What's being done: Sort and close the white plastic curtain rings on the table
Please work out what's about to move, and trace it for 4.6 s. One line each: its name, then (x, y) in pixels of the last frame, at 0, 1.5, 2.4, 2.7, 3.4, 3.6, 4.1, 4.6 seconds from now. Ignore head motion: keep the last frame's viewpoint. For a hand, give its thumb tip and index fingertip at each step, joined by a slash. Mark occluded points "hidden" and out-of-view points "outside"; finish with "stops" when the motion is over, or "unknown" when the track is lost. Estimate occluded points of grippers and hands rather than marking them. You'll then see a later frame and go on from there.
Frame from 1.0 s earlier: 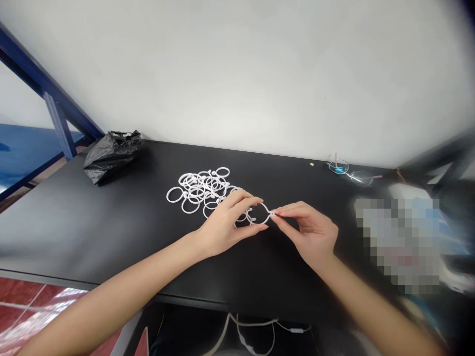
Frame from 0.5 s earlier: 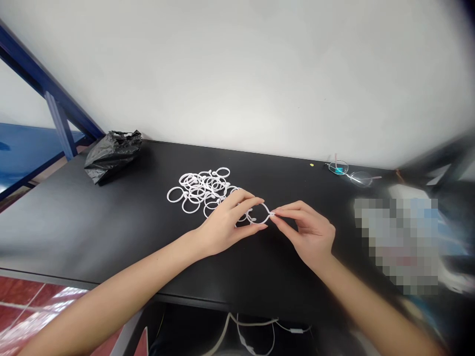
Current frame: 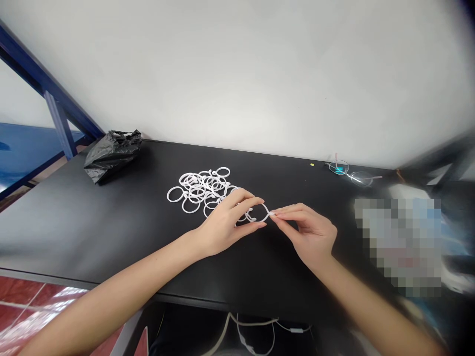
pile of white curtain rings: (202, 190) (202, 190) (216, 194) (224, 195) (270, 203) (265, 196) (272, 202) (272, 202)
left hand: (263, 224)/(267, 204) (228, 203)/(232, 186) (213, 207)/(217, 170) (227, 206)/(229, 176) (259, 175)/(259, 170) (234, 168)/(234, 164) (242, 193)/(246, 183) (242, 182)/(240, 169)
right hand: (275, 220)/(276, 219) (284, 212)/(284, 204) (220, 224)/(226, 171) (229, 214)/(228, 179) (274, 204)/(273, 184) (275, 198)/(274, 187) (276, 196)/(274, 195) (278, 194)/(275, 194)

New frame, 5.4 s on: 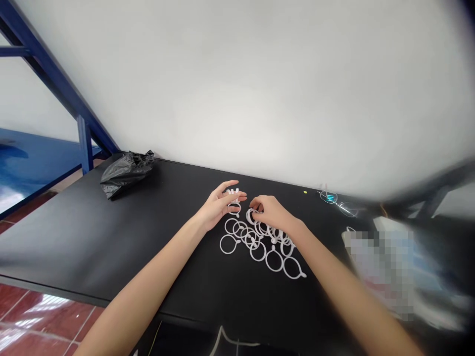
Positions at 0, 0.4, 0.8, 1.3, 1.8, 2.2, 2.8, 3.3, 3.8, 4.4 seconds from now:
bunch of white curtain rings: (233, 197) (234, 200) (244, 207) (245, 205) (264, 224) (267, 224) (263, 224) (268, 228) (263, 229) (255, 230)
left hand: (240, 192)/(239, 182) (244, 196)/(244, 192) (251, 202)/(248, 197) (245, 194)/(251, 189) (279, 256)/(280, 255) (290, 276)/(287, 263) (278, 247)/(277, 264) (273, 249)/(255, 231) (255, 230)/(269, 222) (252, 227)/(256, 232)
right hand: (254, 213)/(249, 211) (253, 203)/(251, 205) (249, 203)/(249, 202) (255, 195)/(252, 195) (252, 234)/(241, 221) (261, 223)/(250, 221) (272, 241)/(255, 230) (268, 243)/(265, 231) (251, 247)/(254, 248) (256, 229)/(252, 248)

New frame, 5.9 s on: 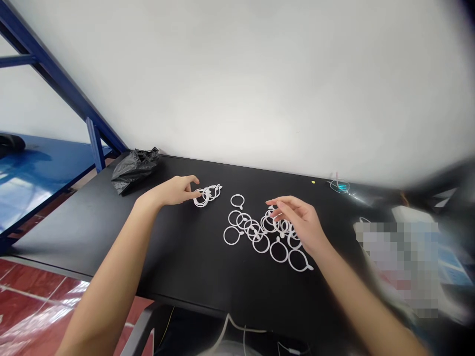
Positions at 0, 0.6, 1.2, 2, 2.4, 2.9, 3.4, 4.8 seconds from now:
bunch of white curtain rings: hidden hidden (241, 209) (247, 212) (244, 211) (240, 229) (255, 236) (243, 230)
white plastic curtain ring: (232, 235) (230, 233) (190, 219) stops
left hand: (202, 194)/(198, 187) (225, 225)/(241, 214) (239, 209)/(244, 201) (244, 210)/(249, 206) (249, 210)/(253, 209) (252, 215)/(248, 222) (261, 229)/(263, 221) (255, 223)/(268, 211)
right hand: (277, 201)/(270, 204) (258, 236)/(244, 236) (265, 223)/(261, 215) (275, 210)/(271, 208) (273, 218)/(261, 221) (272, 217)/(264, 221) (260, 228)/(261, 229) (265, 221)/(260, 217)

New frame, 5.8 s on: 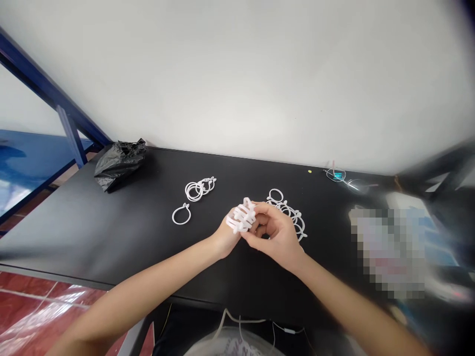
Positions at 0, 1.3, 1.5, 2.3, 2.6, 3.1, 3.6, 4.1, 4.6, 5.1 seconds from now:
bunch of white curtain rings: (241, 217) (249, 223) (249, 228) (249, 222) (248, 228) (251, 217) (229, 185) (232, 193) stops
white plastic curtain ring: (181, 215) (181, 215) (181, 215) (181, 215) (181, 215) (181, 215) (183, 214) (185, 202) stops
left hand: (261, 211)/(263, 215) (261, 225)/(264, 219) (253, 230)/(262, 218) (248, 224)/(253, 221) (251, 230)/(256, 228) (246, 219)/(259, 205) (192, 221)/(185, 216) (197, 207)/(192, 207) (247, 217)/(239, 221) (229, 217)/(231, 213)
right hand: (242, 235)/(249, 219) (251, 234)/(243, 233) (248, 220)/(244, 238) (243, 232)/(244, 243) (245, 241)/(244, 253) (245, 235)/(243, 231) (232, 194)/(233, 199) (270, 188)/(267, 182) (277, 199)/(275, 198) (275, 202)/(275, 200)

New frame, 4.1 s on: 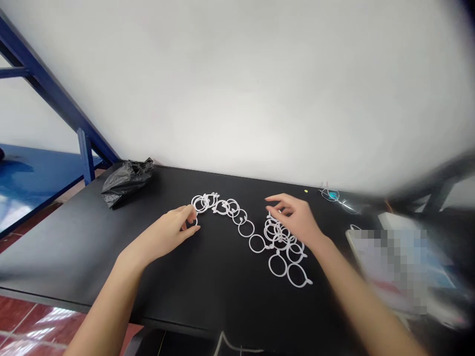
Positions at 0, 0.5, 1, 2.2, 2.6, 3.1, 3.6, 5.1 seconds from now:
bunch of white curtain rings: hidden hidden hidden (266, 229) (259, 228) (261, 239) (258, 240) (252, 236)
left hand: (200, 225)/(195, 225) (247, 236)/(240, 240) (230, 235)/(232, 231) (260, 230)/(269, 227) (259, 224)/(264, 226) (265, 229)/(267, 225) (266, 233)/(268, 226) (263, 224)/(259, 224)
right hand: (269, 207)/(266, 201) (276, 218)/(274, 216) (274, 221)/(274, 218) (280, 215)/(278, 214) (279, 220)/(280, 220) (270, 230)/(268, 225) (269, 227)/(269, 222) (253, 254)/(252, 221)

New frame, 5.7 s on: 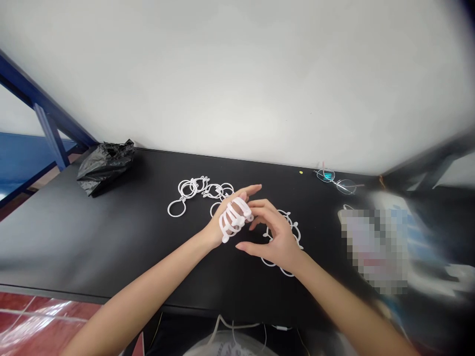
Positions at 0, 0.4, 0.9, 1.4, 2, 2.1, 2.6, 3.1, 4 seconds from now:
bunch of white curtain rings: (235, 218) (242, 226) (244, 222) (243, 228) (247, 223) (248, 225) (250, 233) (255, 240) (246, 233)
left hand: (248, 194)/(262, 187) (263, 211)/(273, 205) (261, 229)/(265, 219) (256, 236)/(265, 220) (248, 223)/(256, 208) (250, 225)/(258, 209) (249, 232)/(263, 211) (255, 235)/(272, 217) (260, 221)/(265, 216)
right hand: (238, 245)/(243, 212) (234, 248)/(242, 229) (249, 253)/(235, 228) (248, 222)/(241, 240) (239, 247)/(240, 237) (240, 246)/(244, 241) (239, 246)/(234, 244) (243, 254)/(238, 249) (238, 253)/(240, 259)

